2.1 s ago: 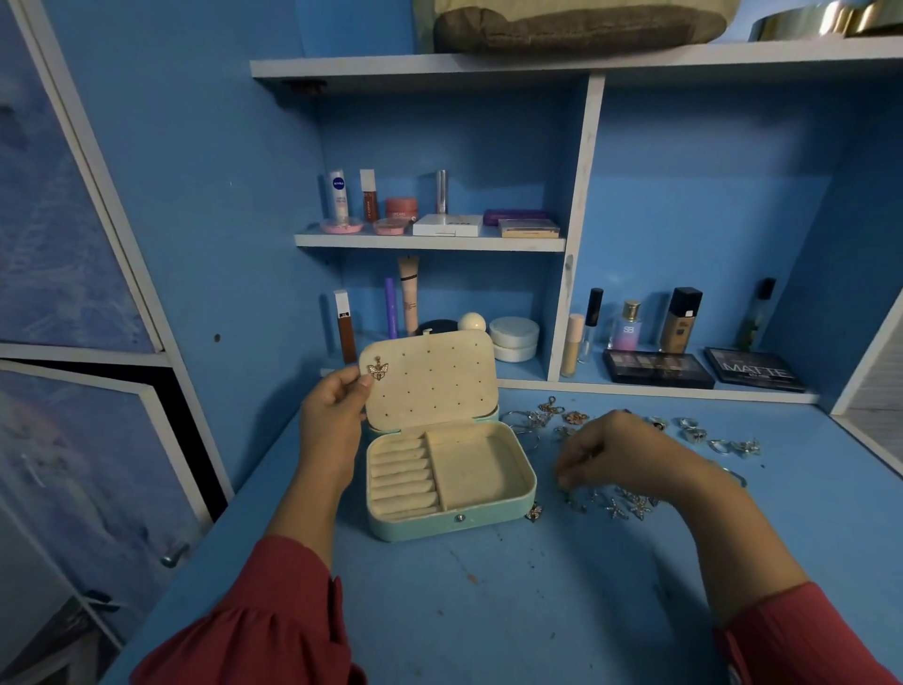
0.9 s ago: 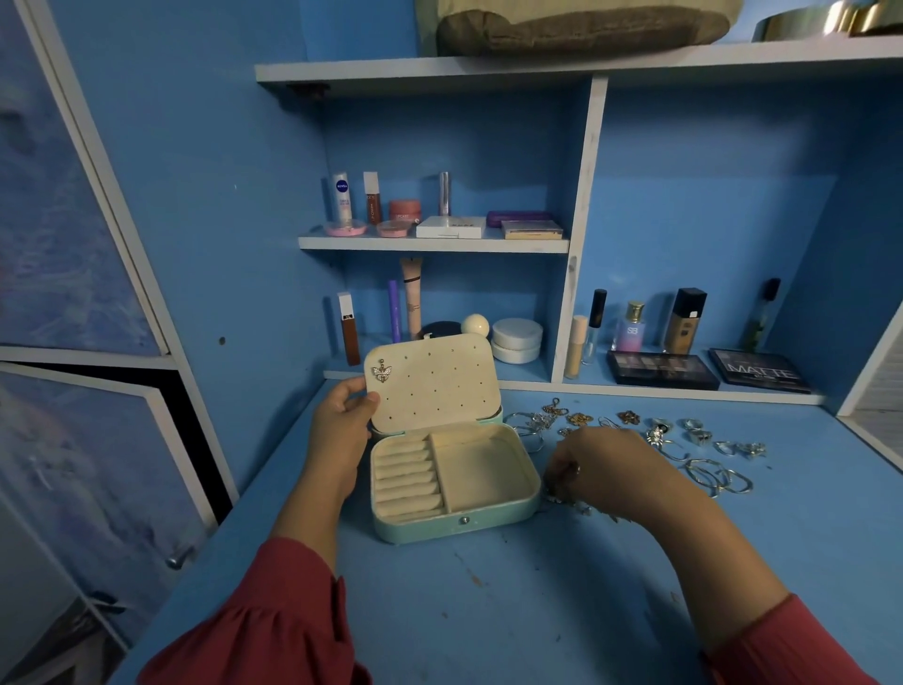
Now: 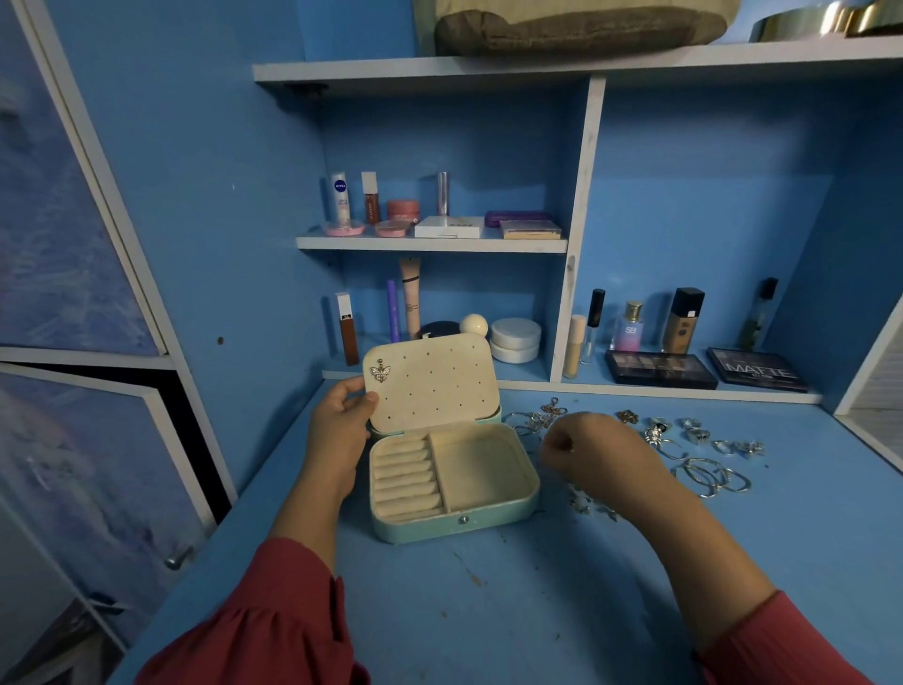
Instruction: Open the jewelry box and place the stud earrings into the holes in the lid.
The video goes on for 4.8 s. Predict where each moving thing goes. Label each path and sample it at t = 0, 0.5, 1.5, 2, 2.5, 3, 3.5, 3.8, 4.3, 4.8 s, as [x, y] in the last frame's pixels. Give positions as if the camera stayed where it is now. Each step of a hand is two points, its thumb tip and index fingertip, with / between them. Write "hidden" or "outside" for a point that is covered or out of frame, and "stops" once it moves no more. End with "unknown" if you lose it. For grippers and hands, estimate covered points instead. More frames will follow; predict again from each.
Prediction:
butterfly stud earring: [539, 447] [533, 418] [393, 407] [385, 407] [391, 407] [388, 407] [385, 409] [387, 407] hidden hidden
left hand: [369, 393]/[375, 377] [370, 393]/[376, 377] [372, 396]/[378, 380] [371, 397]/[381, 380] [372, 395]/[379, 380] [373, 396]/[380, 380] [370, 394]/[375, 382] [373, 392]/[372, 382] [374, 394]/[372, 385] [359, 404]/[379, 398]
right hand: [548, 448]/[552, 460] [529, 403]/[526, 422] [399, 396]/[400, 401] [387, 395]/[394, 400] [398, 390]/[405, 391] [393, 391]/[401, 392] [394, 384]/[407, 389] [400, 384]/[401, 390] [392, 387]/[402, 394] [453, 378]/[456, 388]

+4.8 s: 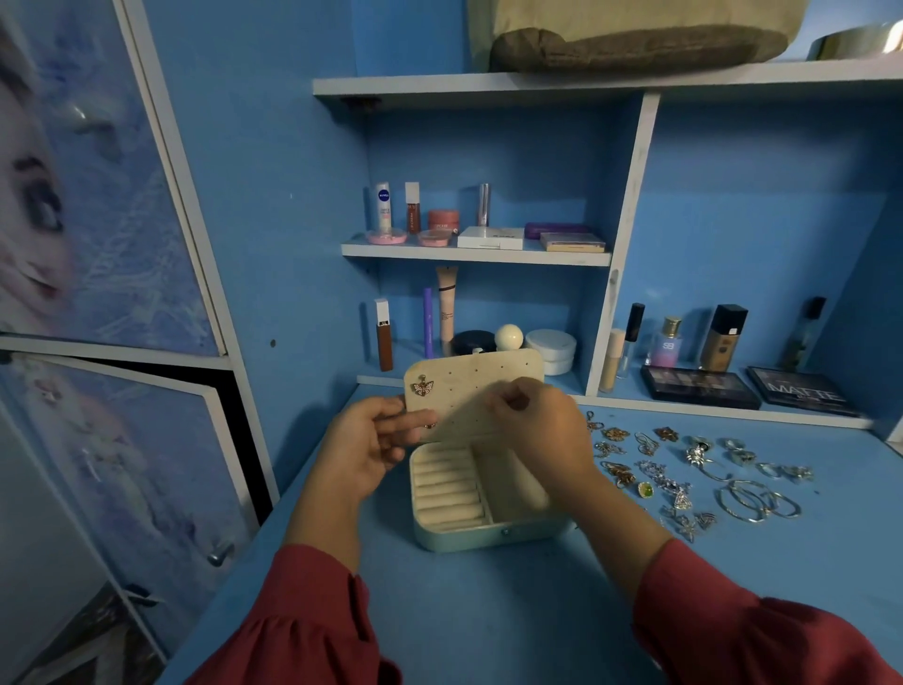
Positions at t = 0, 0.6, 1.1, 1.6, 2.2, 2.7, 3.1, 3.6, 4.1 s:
left hand: [399, 411]/[419, 405] [426, 442]/[427, 441] [429, 450]/[427, 442] [424, 455]/[427, 443] stops
right hand: [495, 388]/[496, 398] [607, 442]/[618, 448] [620, 515]/[612, 506] [618, 511]/[611, 504] [619, 510]/[619, 506] [618, 508]/[609, 504] [617, 510]/[608, 506] [616, 509]/[624, 512] [620, 492]/[621, 494]

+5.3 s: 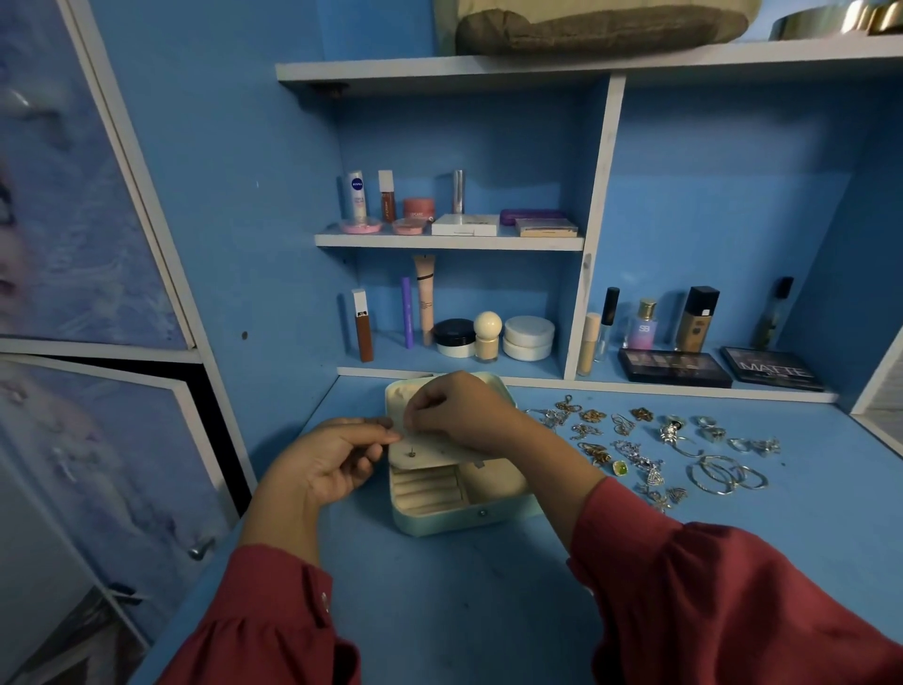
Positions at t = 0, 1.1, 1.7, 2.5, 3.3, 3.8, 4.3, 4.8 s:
left hand: [399, 442]/[397, 426] [400, 442]/[395, 424] [400, 438]/[396, 423] [400, 440]/[393, 420] [401, 439]/[410, 425] [399, 440]/[406, 425] [402, 429]/[411, 423] [410, 415]/[415, 413]
right hand: [411, 414]/[405, 420] [413, 417]/[406, 421] [410, 420]/[407, 424] [413, 420]/[408, 426] [405, 419]/[402, 418] [403, 421]/[403, 421] [457, 404]/[444, 411] [552, 440]/[552, 452]

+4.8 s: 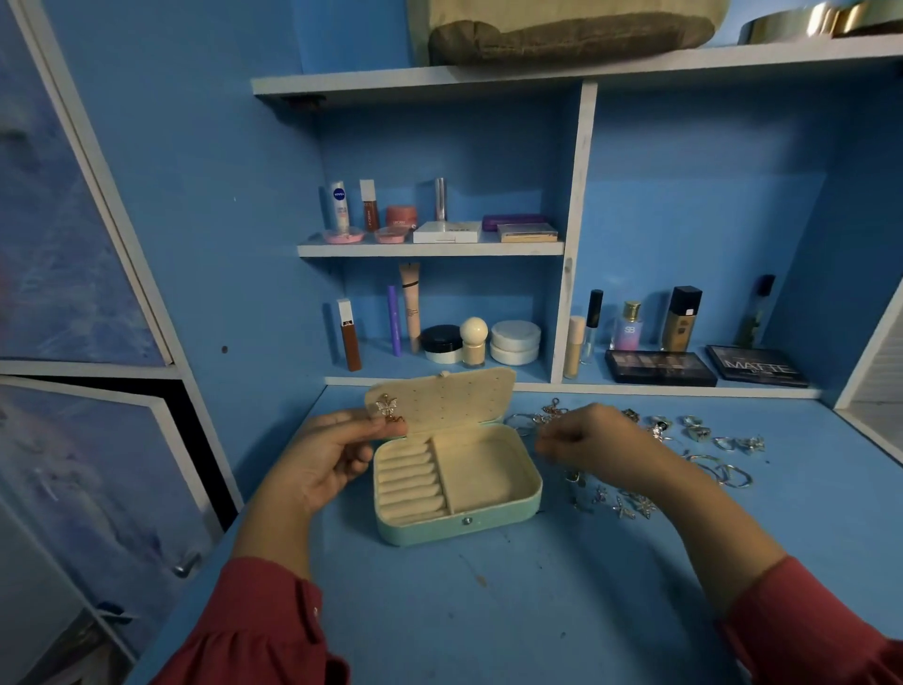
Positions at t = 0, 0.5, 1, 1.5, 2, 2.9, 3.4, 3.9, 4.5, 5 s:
mint green jewelry box: [451, 456] [451, 454] [451, 462] [451, 462] [452, 462] [451, 459] [450, 461] [449, 458] [452, 467] [452, 474]
green gem stud earring: hidden hidden hidden [573, 474] [565, 465] [424, 386] [415, 374] [415, 376] [420, 396] hidden
left hand: [394, 424]/[399, 422] [386, 407]/[391, 409] [390, 410]/[390, 411] [382, 406]/[387, 415] [385, 405]/[385, 401] [382, 401]/[385, 394] [383, 402]/[385, 394] [384, 402]/[389, 399] [393, 379]/[396, 387] [419, 435]/[421, 435]
right hand: [537, 445]/[538, 456] [536, 463]/[551, 475] [531, 471]/[538, 481] [576, 463]/[568, 462] [563, 460]/[565, 461] [427, 383]/[425, 376] [416, 369]/[414, 360] [416, 367]/[435, 340] [427, 388]/[441, 369] [458, 446]/[449, 424]

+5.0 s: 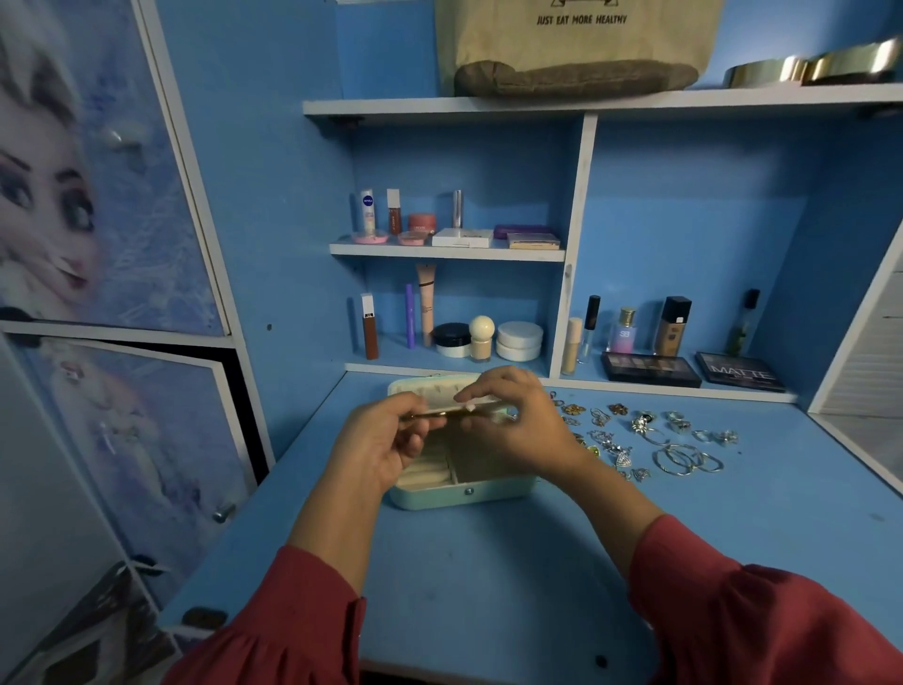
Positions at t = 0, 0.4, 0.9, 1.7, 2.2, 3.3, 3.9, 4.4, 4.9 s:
left hand: [430, 408]/[432, 408] [435, 442]/[439, 430] [435, 451]/[436, 437] [436, 446]/[434, 435] [432, 448]/[430, 437] [426, 441]/[428, 436] [426, 441]/[429, 438] [428, 420]/[429, 418] [401, 380]/[404, 381]
right hand: [463, 419]/[457, 398] [573, 446]/[569, 449] [574, 457]/[573, 462] [447, 425]/[443, 431] [452, 424]/[440, 432] [441, 436]/[439, 438] [440, 442]/[448, 438] [562, 395]/[553, 397] [588, 449]/[594, 452]

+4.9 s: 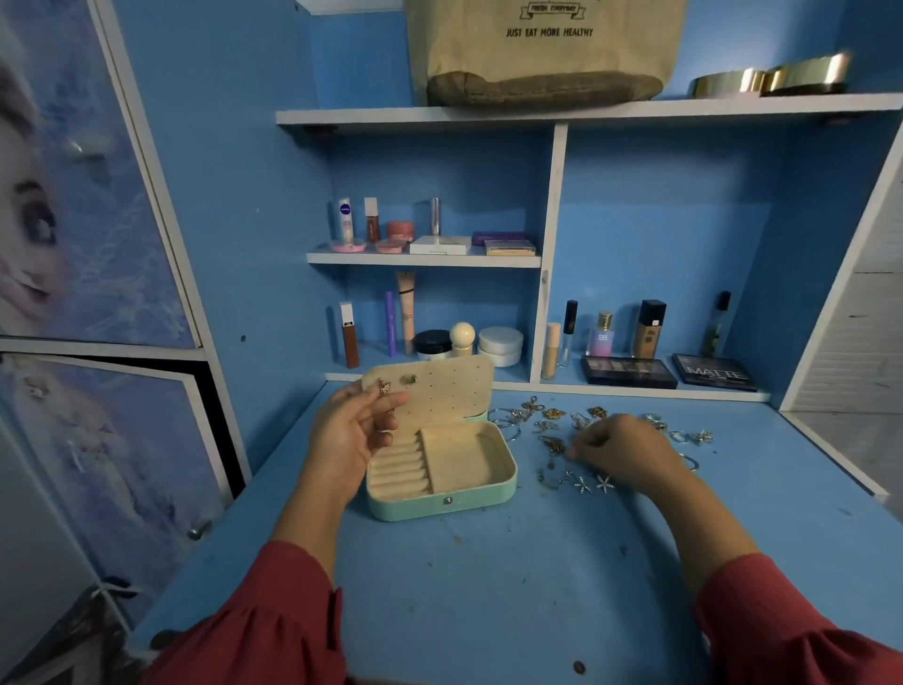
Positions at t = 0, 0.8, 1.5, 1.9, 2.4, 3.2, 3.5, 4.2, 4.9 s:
green gem stud earring: [570, 451] [546, 422] [423, 378] [426, 375] [429, 371] hidden hidden hidden hidden
left hand: [379, 388]/[381, 390] [369, 392]/[377, 391] [368, 396]/[378, 390] [369, 395]/[377, 389] [370, 397]/[376, 391] [403, 373]/[377, 354] [420, 375]/[401, 380] [436, 434]/[406, 413] [439, 454]/[414, 431]
right hand: [567, 452]/[573, 456] [551, 425]/[549, 421] [429, 381]/[424, 377] [432, 378]/[429, 371] [435, 372]/[456, 340] [447, 388]/[459, 378] [452, 398]/[466, 393] [534, 405]/[513, 388] [554, 457]/[548, 462]

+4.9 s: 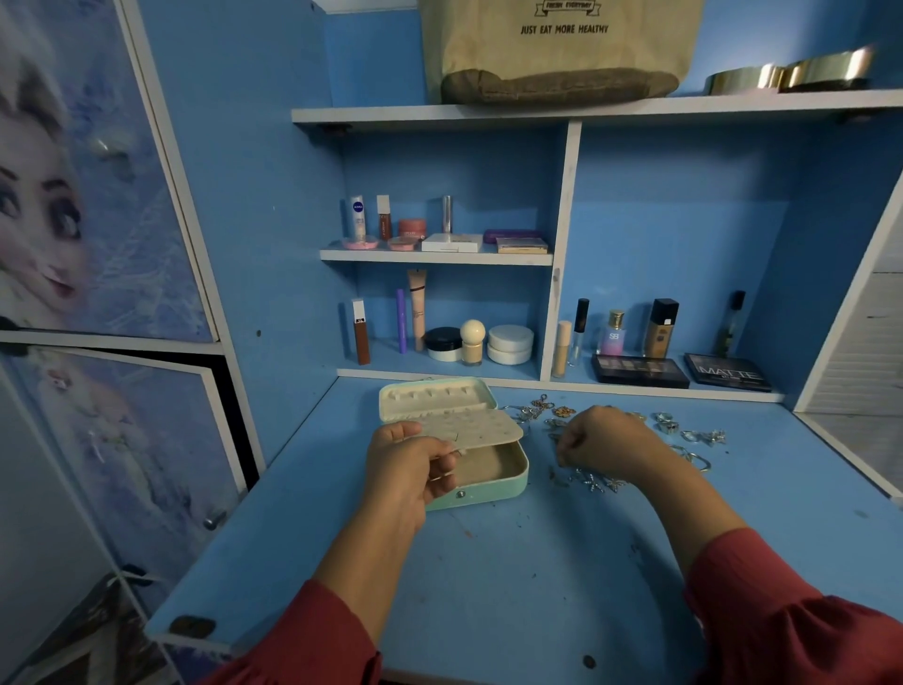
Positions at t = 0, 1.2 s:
right hand: [564, 455]/[558, 460] [546, 454]/[541, 455]

